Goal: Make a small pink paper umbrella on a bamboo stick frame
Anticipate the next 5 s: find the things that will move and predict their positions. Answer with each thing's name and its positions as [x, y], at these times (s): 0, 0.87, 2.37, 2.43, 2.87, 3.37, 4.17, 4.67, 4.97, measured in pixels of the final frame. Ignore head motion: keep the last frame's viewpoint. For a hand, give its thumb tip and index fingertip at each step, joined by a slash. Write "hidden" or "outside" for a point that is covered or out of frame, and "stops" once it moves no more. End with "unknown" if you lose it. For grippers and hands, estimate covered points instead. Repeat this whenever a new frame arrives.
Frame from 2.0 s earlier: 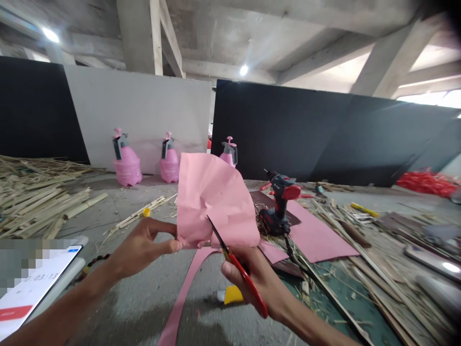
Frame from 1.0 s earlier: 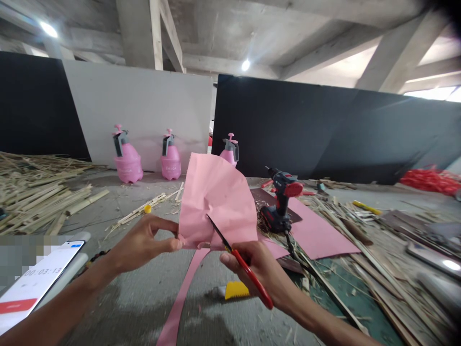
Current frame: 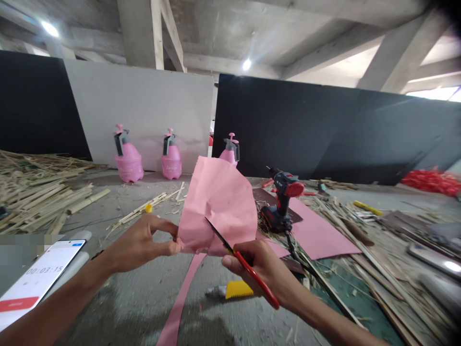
pink paper canopy on bamboo frame: [219, 201] [220, 206] hidden [219, 211] [218, 211] [218, 214] [221, 210] [217, 220] [215, 232]
red and yellow scissors: [241, 259] [239, 263] [236, 267] [236, 267] [235, 266] [235, 269] [237, 255] [234, 256] [236, 260]
right hand: [219, 262]/[247, 272] [217, 266]/[245, 275] [213, 284]/[228, 275] [213, 276]/[231, 274] [214, 267]/[233, 276] [212, 271]/[236, 276] [217, 248]/[233, 273] [216, 251]/[228, 271] [216, 257]/[230, 276]

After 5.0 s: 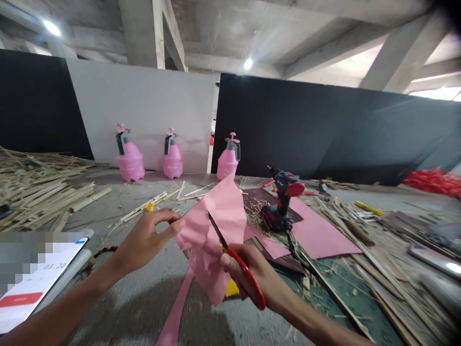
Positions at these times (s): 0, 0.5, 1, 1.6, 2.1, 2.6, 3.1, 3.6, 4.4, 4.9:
pink paper canopy on bamboo frame: [215, 231] [214, 232] [215, 233] [213, 236] [213, 238] [211, 240] [211, 243] [210, 242] [210, 242] [209, 246]
left hand: [184, 219]/[181, 232] [186, 222]/[176, 238] [186, 223]/[172, 241] [185, 223]/[173, 241] [183, 224]/[168, 242] [183, 225]/[168, 243] [183, 226]/[165, 243] [182, 226]/[169, 245] [182, 226]/[167, 245] [180, 227]/[161, 246]
right hand: [217, 255]/[230, 274] [218, 257]/[234, 273] [218, 251]/[233, 274] [214, 255]/[238, 269] [214, 255]/[235, 272] [216, 264]/[237, 274] [212, 259]/[236, 271] [210, 260]/[234, 273] [211, 261]/[234, 272] [213, 255]/[234, 264]

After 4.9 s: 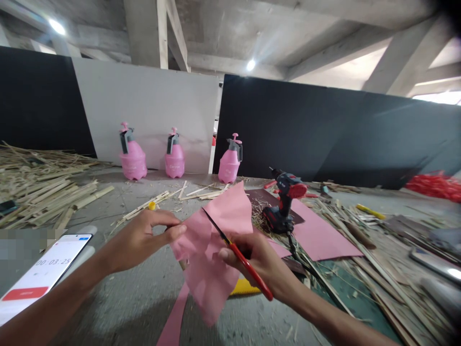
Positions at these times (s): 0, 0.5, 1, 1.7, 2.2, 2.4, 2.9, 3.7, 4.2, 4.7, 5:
pink paper canopy on bamboo frame: [212, 245] [213, 238] [204, 178] [191, 173] [198, 177] [195, 178] [162, 180] [179, 186] [178, 186] [179, 185] [174, 183]
red and yellow scissors: [237, 253] [238, 253] [226, 285] [216, 252] stops
small pink paper offcut: hidden hidden hidden [189, 206] [196, 219] [194, 221] [208, 226] [203, 234] [200, 239] [199, 240] [201, 234]
left hand: [184, 226]/[165, 244] [181, 221]/[173, 236] [186, 208]/[187, 206] [195, 221]/[192, 215] [202, 233]/[199, 219] [201, 227]/[198, 217] [197, 228]/[190, 216] [194, 217]/[186, 218] [194, 218]/[190, 220] [197, 221]/[190, 226] [194, 216]/[187, 218]
right hand: [217, 254]/[237, 263] [217, 258]/[238, 266] [235, 291]/[230, 287] [213, 267]/[212, 267] [205, 211]/[197, 200] [207, 215]/[200, 215] [222, 227]/[207, 224] [217, 235]/[209, 241] [211, 245]/[204, 253] [208, 248]/[202, 259] [211, 238]/[204, 245]

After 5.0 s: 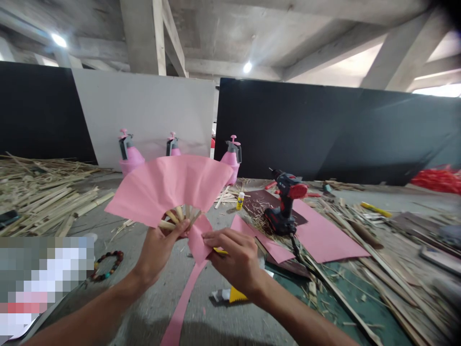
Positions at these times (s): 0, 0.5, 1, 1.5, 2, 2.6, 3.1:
pink paper canopy on bamboo frame: [171, 188] [161, 196] [164, 203] [160, 208] [161, 204] stops
small pink paper offcut: [200, 239] [199, 238] [207, 239] [207, 239] [204, 247] stops
left hand: [193, 221]/[186, 224] [193, 228]/[187, 229] [197, 231]/[195, 226] [196, 229]/[195, 230] unknown
right hand: [211, 243]/[203, 250] [201, 228]/[206, 221] [203, 229]/[211, 243] [203, 231]/[208, 248] [200, 241]/[208, 255] [194, 245]/[190, 239] [196, 240]/[190, 242]

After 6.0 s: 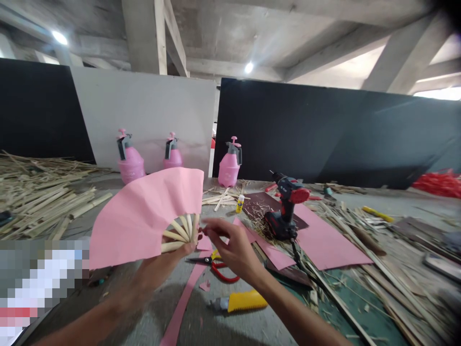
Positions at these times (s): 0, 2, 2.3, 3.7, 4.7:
pink paper canopy on bamboo frame: [151, 213] [147, 219] [147, 219] [171, 219] [170, 220]
left hand: [199, 240]/[202, 228] [200, 246]/[198, 238] [200, 245]/[197, 239] unknown
right hand: [204, 232]/[200, 235] [201, 240]/[198, 242] [200, 245]/[198, 241] [194, 251]/[203, 215] [186, 270]/[188, 234]

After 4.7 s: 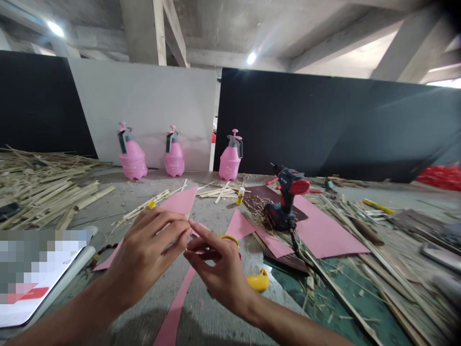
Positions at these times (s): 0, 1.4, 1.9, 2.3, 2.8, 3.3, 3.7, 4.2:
pink paper canopy on bamboo frame: [171, 209] [177, 199] [177, 198] [179, 201] [178, 202] [175, 203] [179, 201] [179, 202]
left hand: [184, 229]/[189, 232] [184, 236]/[181, 235] [180, 225]/[176, 232] [183, 231]/[179, 237] [182, 222]/[179, 225] [179, 221]/[177, 228] [178, 222]/[178, 229] [180, 225]/[182, 221]
right hand: [188, 255]/[189, 221] [200, 247]/[197, 262] [201, 244]/[201, 260] [201, 244]/[197, 259] [200, 247]/[196, 260] [198, 245]/[196, 258] [198, 247]/[196, 260] [197, 238]/[194, 222]

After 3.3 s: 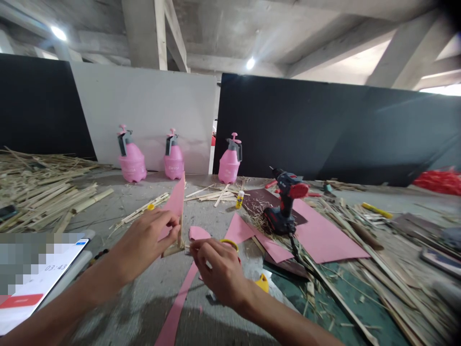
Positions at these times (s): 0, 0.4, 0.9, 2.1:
left hand: [178, 225]/[175, 232] [177, 227]/[177, 234] [179, 229]/[181, 226] [191, 243]/[196, 243]
right hand: [197, 250]/[195, 263] [197, 252]/[195, 266] [196, 243]/[193, 226] [200, 243]/[194, 242]

